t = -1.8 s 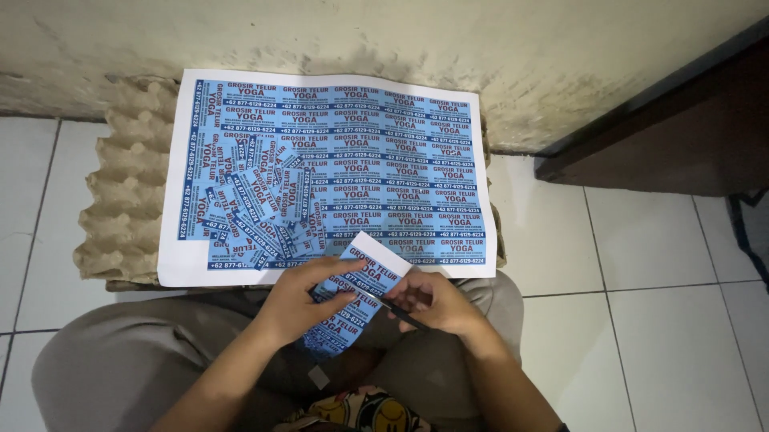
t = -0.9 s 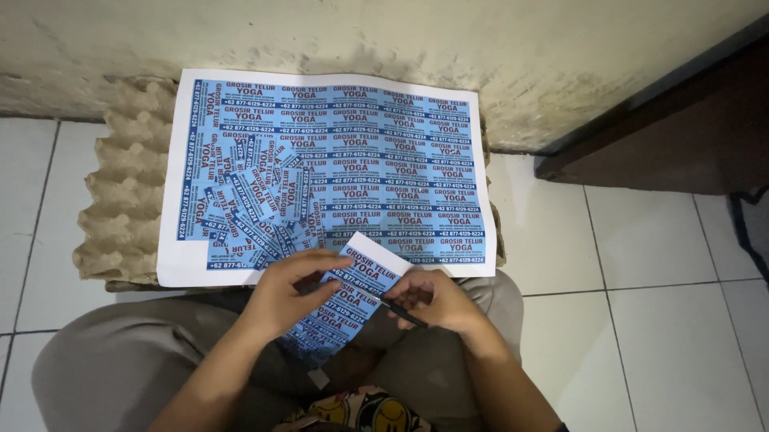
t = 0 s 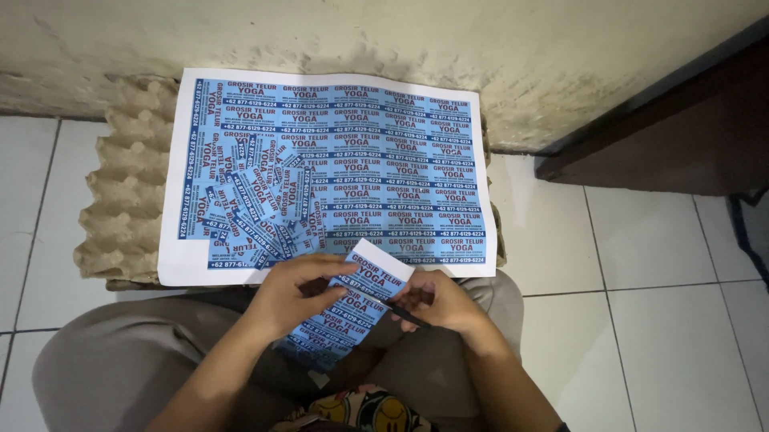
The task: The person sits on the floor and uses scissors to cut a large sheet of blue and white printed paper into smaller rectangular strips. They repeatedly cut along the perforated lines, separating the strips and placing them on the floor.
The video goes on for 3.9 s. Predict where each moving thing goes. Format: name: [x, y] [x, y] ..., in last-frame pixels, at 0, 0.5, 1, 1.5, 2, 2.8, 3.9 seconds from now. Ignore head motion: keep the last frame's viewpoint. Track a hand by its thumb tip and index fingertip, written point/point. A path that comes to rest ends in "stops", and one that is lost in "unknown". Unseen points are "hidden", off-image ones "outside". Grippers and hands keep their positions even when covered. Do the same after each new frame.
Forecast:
black-handled scissors: [396, 310] [396, 310] [395, 312] [395, 313] [406, 315] [462, 254] [364, 322]
long strip of blue labels: [344, 307] [347, 310] [347, 315] [345, 318] [331, 318] [375, 233] [375, 233]
single blue label: hidden hidden hidden hidden [361, 250] [362, 110] [311, 255]
left hand: [345, 294]/[355, 270] [347, 297]/[357, 271] [351, 300]/[360, 277] [353, 305]/[362, 280] [328, 294]/[335, 252] [351, 135]/[341, 113] [303, 279]/[307, 238]
right hand: [398, 320]/[395, 300] [397, 322]/[398, 304] [394, 326]/[392, 307] [391, 324]/[393, 310] [414, 320]/[404, 312] [478, 265]/[460, 243] [361, 343]/[360, 303]

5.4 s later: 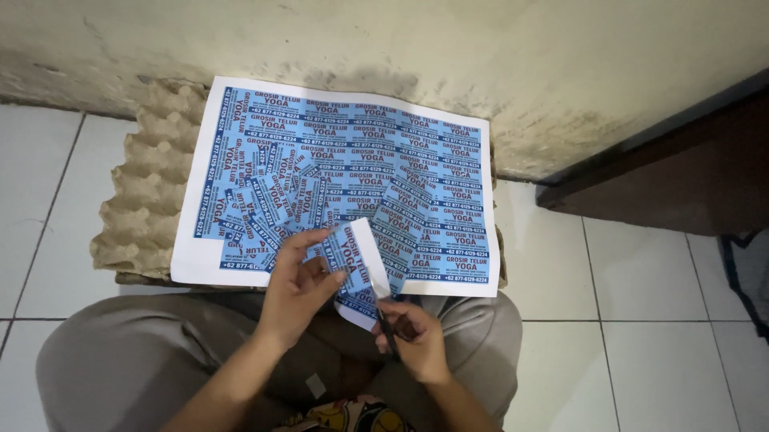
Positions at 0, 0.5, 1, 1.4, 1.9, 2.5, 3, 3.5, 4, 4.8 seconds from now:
single blue label: [351, 259] [355, 263] [359, 267] [358, 266] [362, 272] [363, 272] [366, 274] [368, 277] [368, 274] [369, 285]
left hand: [342, 280]/[325, 236] [356, 287]/[354, 258] [358, 293]/[358, 263] [357, 292]/[357, 264] [362, 298]/[363, 269] [362, 297]/[364, 268] [365, 301]/[369, 271] [369, 304]/[373, 272] [368, 302]/[367, 270] [361, 298]/[362, 264]

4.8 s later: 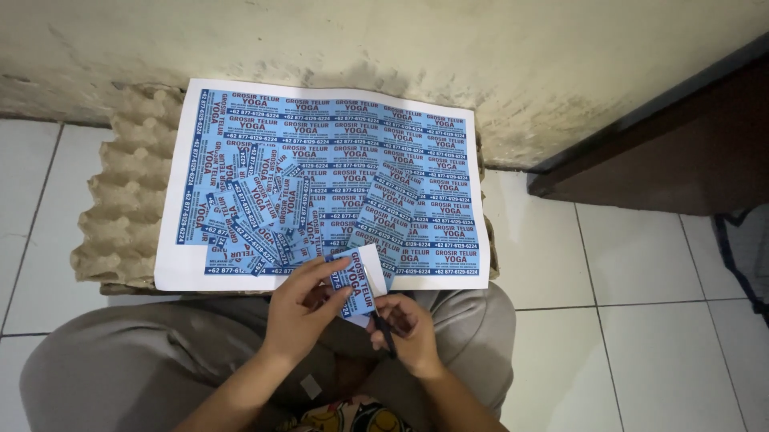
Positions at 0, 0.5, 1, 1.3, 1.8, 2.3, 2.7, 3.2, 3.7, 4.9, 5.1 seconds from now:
black-handled scissors: [380, 322] [382, 322] [383, 322] [383, 322] [384, 320] [387, 320] [387, 319] [388, 313] [389, 324] [424, 295] [403, 330]
long strip of blue labels: [380, 238] [380, 238] [380, 238] [380, 238] [380, 238] [380, 238] [380, 238] [380, 238] [380, 238] [380, 238] [375, 266]
single blue label: [354, 283] [357, 285] [358, 287] [359, 287] [362, 291] [364, 296] [364, 296] [359, 291] [245, 210] [220, 211] [220, 211]
white paper offcut: hidden hidden hidden hidden hidden [389, 279] [390, 279] [393, 280] [395, 307] outside outside
left hand: [348, 297]/[347, 263] [350, 300]/[350, 266] [352, 300]/[353, 265] [353, 300]/[353, 266] [356, 303]/[358, 269] [358, 306]/[361, 274] [358, 306]/[361, 274] [353, 302]/[354, 270] [255, 236]/[233, 198] [312, 331]/[296, 314] [319, 311]/[306, 298]
right hand: [371, 335]/[375, 303] [371, 336]/[375, 303] [371, 335]/[377, 304] [371, 335]/[377, 302] [373, 332]/[380, 303] [374, 334]/[382, 300] [374, 331]/[382, 302] [378, 329]/[383, 302] [403, 346]/[379, 321] [416, 318]/[428, 265] [391, 348]/[382, 298]

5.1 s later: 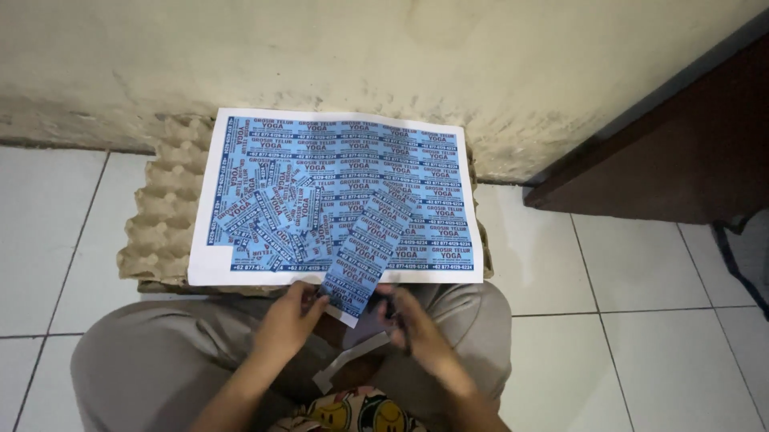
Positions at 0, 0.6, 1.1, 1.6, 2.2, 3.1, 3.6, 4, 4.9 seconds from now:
black-handled scissors: [398, 317] [411, 296] [410, 296] [410, 299] [403, 300] [408, 300] [417, 297] [420, 292] [433, 273]
long strip of blue labels: [367, 252] [370, 271] [372, 270] [372, 273] [367, 275] [357, 293] [341, 305] [334, 317] [363, 281]
left hand: [323, 304]/[312, 294] [336, 324]/[340, 332] [339, 319]/[340, 324] [341, 320]/[343, 324] [336, 321]/[342, 322] [331, 321]/[342, 309] [310, 323]/[331, 280] [303, 327]/[336, 288] [329, 323]/[332, 278]
right hand: [387, 333]/[378, 288] [388, 311]/[403, 283] [386, 307]/[402, 282] [387, 306]/[405, 281] [385, 308]/[401, 281] [386, 303]/[398, 279] [393, 304]/[420, 272] [401, 299]/[421, 266] [408, 282]/[422, 247]

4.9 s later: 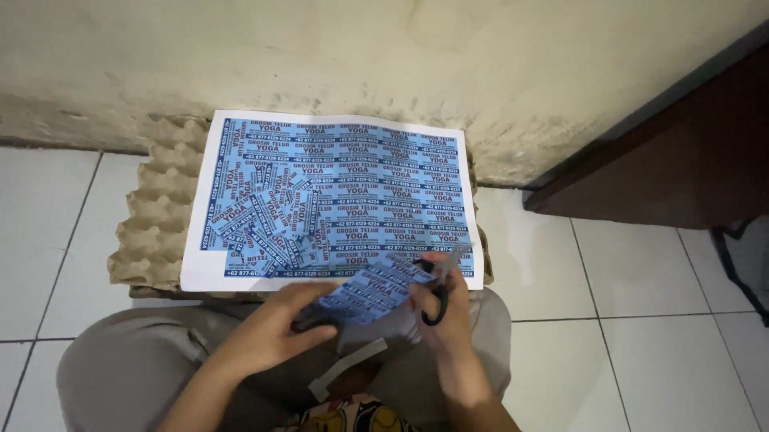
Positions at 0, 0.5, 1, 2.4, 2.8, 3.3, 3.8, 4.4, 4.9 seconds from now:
black-handled scissors: [437, 286] [423, 295] [395, 329] [393, 331] stops
long strip of blue labels: [367, 294] [354, 287] [341, 290] stops
left hand: [329, 334]/[333, 287] [337, 292]/[351, 262] [339, 287]/[352, 254] stops
right hand: [412, 294]/[426, 258] [405, 312]/[418, 274] [386, 356]/[387, 316] [380, 354]/[389, 325] [378, 353]/[389, 326] [381, 353]/[385, 322] [384, 350]/[381, 317] stops

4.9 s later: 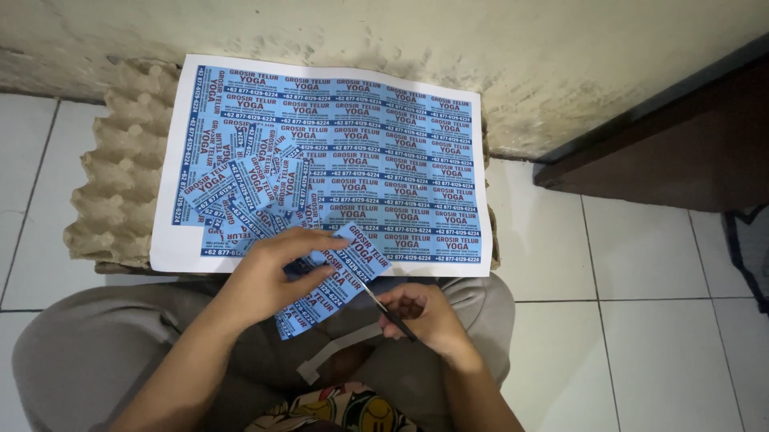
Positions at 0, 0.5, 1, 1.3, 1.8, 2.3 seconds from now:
long strip of blue labels: [333, 283] [337, 291] [337, 291] [337, 291] [341, 291] [351, 297]
left hand: [330, 273]/[346, 244] [332, 281]/[350, 253] [333, 284]/[350, 250] [333, 284]/[348, 249] [332, 286]/[349, 252] [340, 294]/[357, 263]

